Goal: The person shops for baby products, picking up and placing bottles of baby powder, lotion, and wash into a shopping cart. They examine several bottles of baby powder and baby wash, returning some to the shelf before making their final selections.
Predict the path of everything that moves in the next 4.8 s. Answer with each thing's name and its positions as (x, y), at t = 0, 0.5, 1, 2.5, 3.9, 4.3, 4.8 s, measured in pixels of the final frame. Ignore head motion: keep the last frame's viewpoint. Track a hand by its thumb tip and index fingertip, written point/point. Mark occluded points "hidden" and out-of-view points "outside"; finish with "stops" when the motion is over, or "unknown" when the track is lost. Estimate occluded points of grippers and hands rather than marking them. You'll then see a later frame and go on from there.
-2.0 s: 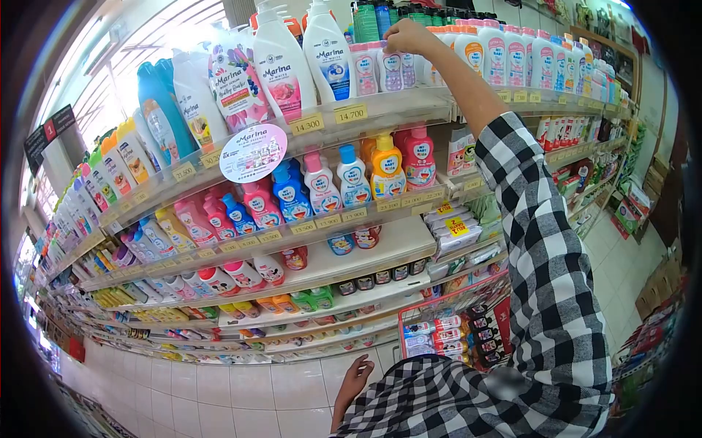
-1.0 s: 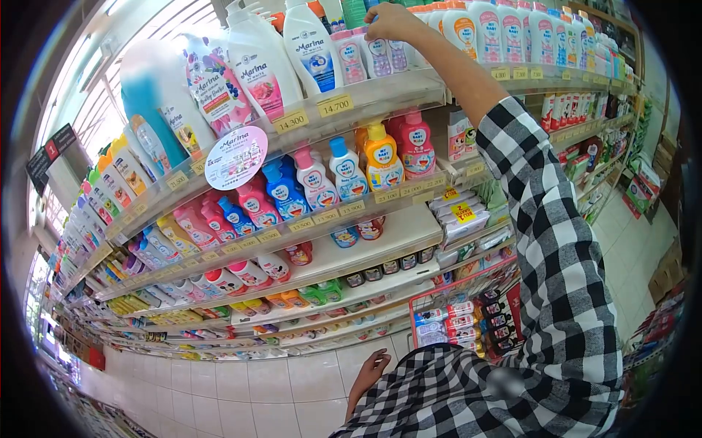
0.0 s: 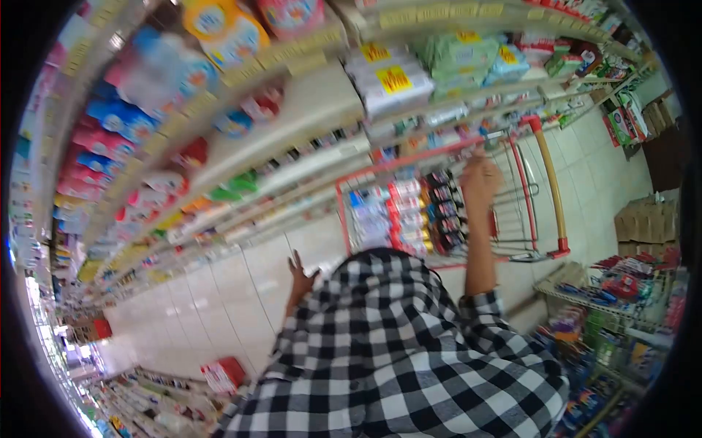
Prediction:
small purple-capped baby powder bottle: hidden (371, 226) (366, 227) (387, 211) hidden hidden hidden
left hand: (318, 273)/(294, 252) (308, 347)/(290, 331) (322, 366)/(309, 354) (391, 238)/(394, 217) (344, 259)/(339, 235) (333, 265)/(329, 247) (337, 261)/(334, 245)
right hand: (467, 156)/(464, 157) (390, 229)/(395, 223) (372, 231)/(381, 224) (400, 191)/(398, 171) unknown

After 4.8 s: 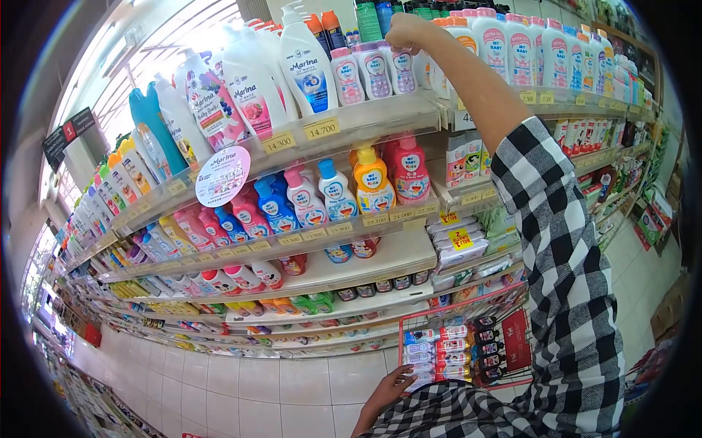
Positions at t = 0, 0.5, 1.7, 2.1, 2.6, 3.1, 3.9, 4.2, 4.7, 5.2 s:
small pink-capped baby powder bottle: (429, 375) (429, 375) (429, 375) (429, 375) (416, 373) (435, 359) (483, 330) (472, 327) (468, 330) (444, 330)
left hand: (415, 377)/(412, 366) (413, 376)/(411, 366) (429, 344)/(420, 338) (425, 379)/(417, 380) (409, 382)/(402, 382) (408, 377)/(404, 376) (472, 353)/(474, 343) (463, 352)/(463, 339) (458, 354)/(459, 341) (440, 351)/(442, 336)
right hand: (392, 43)/(394, 44) (381, 36)/(386, 32) (476, 366)/(479, 359) (448, 385)/(450, 384) (421, 376)/(428, 373) (435, 366)/(438, 357) (500, 307)/(486, 311) (495, 300)/(476, 303) (491, 304)/(474, 306) (452, 318)/(460, 306)

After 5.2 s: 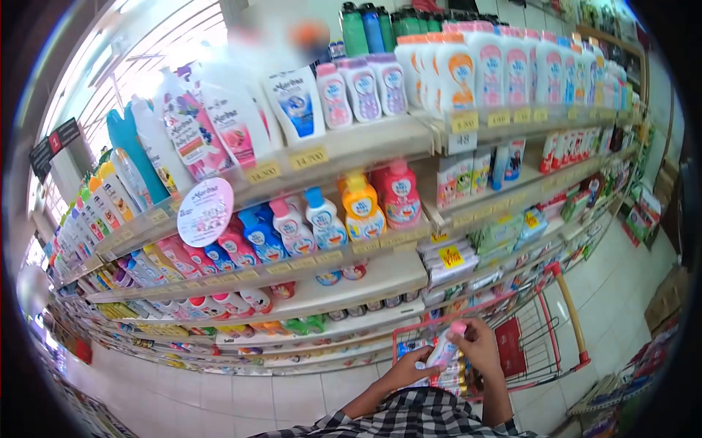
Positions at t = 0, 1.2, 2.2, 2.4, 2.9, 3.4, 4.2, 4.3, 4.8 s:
small pink-capped baby powder bottle: (444, 348) (362, 91) (334, 98) (329, 100) hidden hidden hidden hidden hidden
left hand: (440, 368)/(441, 353) (359, 370)/(361, 356) (354, 373)/(356, 362) (355, 373)/(358, 362) (363, 337)/(389, 340) (373, 368)/(367, 372) outside outside outside
right hand: (451, 336)/(458, 322) (356, 64)/(376, 48) (325, 74)/(345, 61) (321, 72)/(346, 53) (374, 360)/(377, 343) (505, 429)/(495, 435) (414, 374)/(416, 372) (413, 377)/(417, 375) (404, 374)/(415, 374)

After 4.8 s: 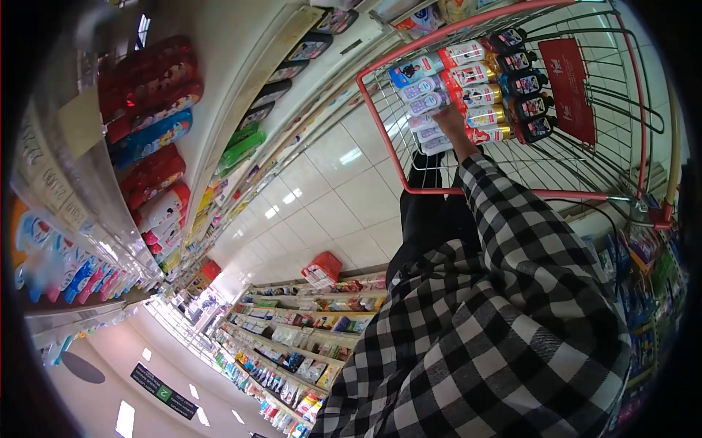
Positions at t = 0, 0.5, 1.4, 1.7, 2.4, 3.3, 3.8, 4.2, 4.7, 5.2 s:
small pink-capped baby powder bottle: (424, 120) (433, 136) (396, 224) (375, 235) hidden hidden hidden hidden hidden hidden
left hand: (386, 278)/(388, 279) (358, 210)/(363, 199) (387, 241)/(388, 208) (375, 255)/(371, 226) (358, 320)/(293, 268) (346, 277)/(330, 241) (352, 262)/(347, 225) (354, 262)/(355, 223) (360, 251)/(361, 214) (279, 223)/(341, 203)
right hand: (429, 115)/(444, 109) (451, 125)/(453, 112) (435, 214)/(433, 177) (404, 236)/(407, 187) unknown

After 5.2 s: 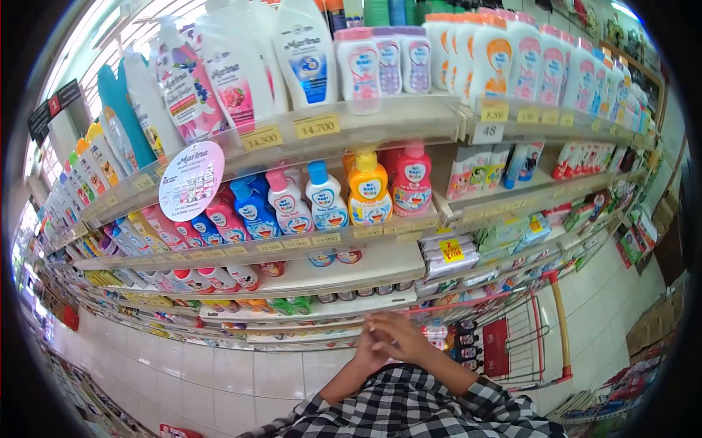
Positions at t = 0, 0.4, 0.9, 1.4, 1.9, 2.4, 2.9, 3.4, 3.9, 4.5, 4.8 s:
small purple-capped baby powder bottle: hidden hidden (393, 366) (393, 366) (388, 365) (432, 328) (424, 333) (430, 292) (383, 68) (373, 77) (371, 78)
left hand: (375, 318)/(406, 321) (446, 333)/(450, 332) (328, 386)/(328, 365) outside outside (356, 379)/(354, 376) (418, 350)/(421, 337) (407, 355)/(403, 315) (364, 372)/(368, 357) (349, 368)/(355, 361) (349, 367)/(355, 359)
right hand: (388, 340)/(386, 327) (470, 334)/(458, 334) (468, 346)/(455, 345) (393, 364)/(395, 358) (393, 375)/(398, 368) (441, 318)/(438, 320) (444, 314)/(442, 310) (432, 296)/(443, 263) (377, 49)/(385, 24) (362, 62)/(372, 42) (360, 63)/(371, 42)

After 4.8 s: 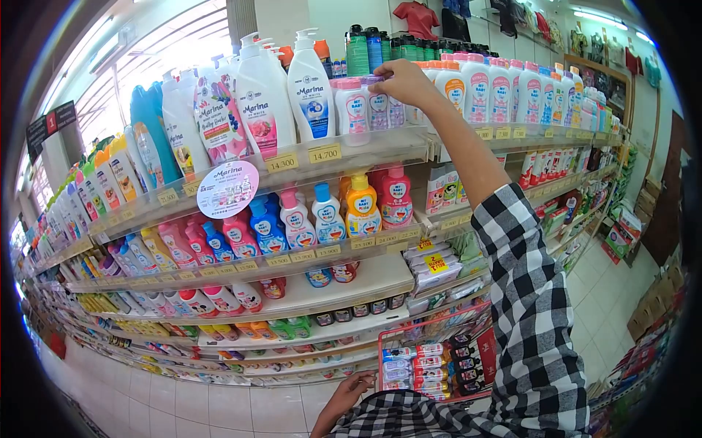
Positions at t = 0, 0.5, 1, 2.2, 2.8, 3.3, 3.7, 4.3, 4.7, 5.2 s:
small purple-capped baby powder bottle: (377, 105) (312, 136) (312, 136) (312, 136) (312, 136) (312, 136) (312, 136) (312, 136) (312, 136) hidden
small purple-capped baby powder bottle: hidden hidden hidden (403, 393) (404, 372) (391, 339) (367, 330) (317, 119) (312, 138) (311, 146)
left hand: (368, 381)/(372, 374) (367, 386)/(371, 379) (372, 350)/(398, 358) (394, 399)/(394, 393) (403, 383)/(394, 372) (400, 350)/(383, 340) (383, 342)/(362, 329) (355, 353)/(340, 335) (350, 358)/(338, 340) (349, 361)/(339, 345)
right hand: (372, 90)/(378, 73) (381, 74)/(389, 66) (398, 376)/(400, 367) (479, 372)/(484, 380) (458, 377)/(465, 383) (412, 325)/(408, 324) (377, 320)/(379, 310) (319, 111)/(325, 84) (307, 124)/(313, 103) (308, 135)/(316, 111)

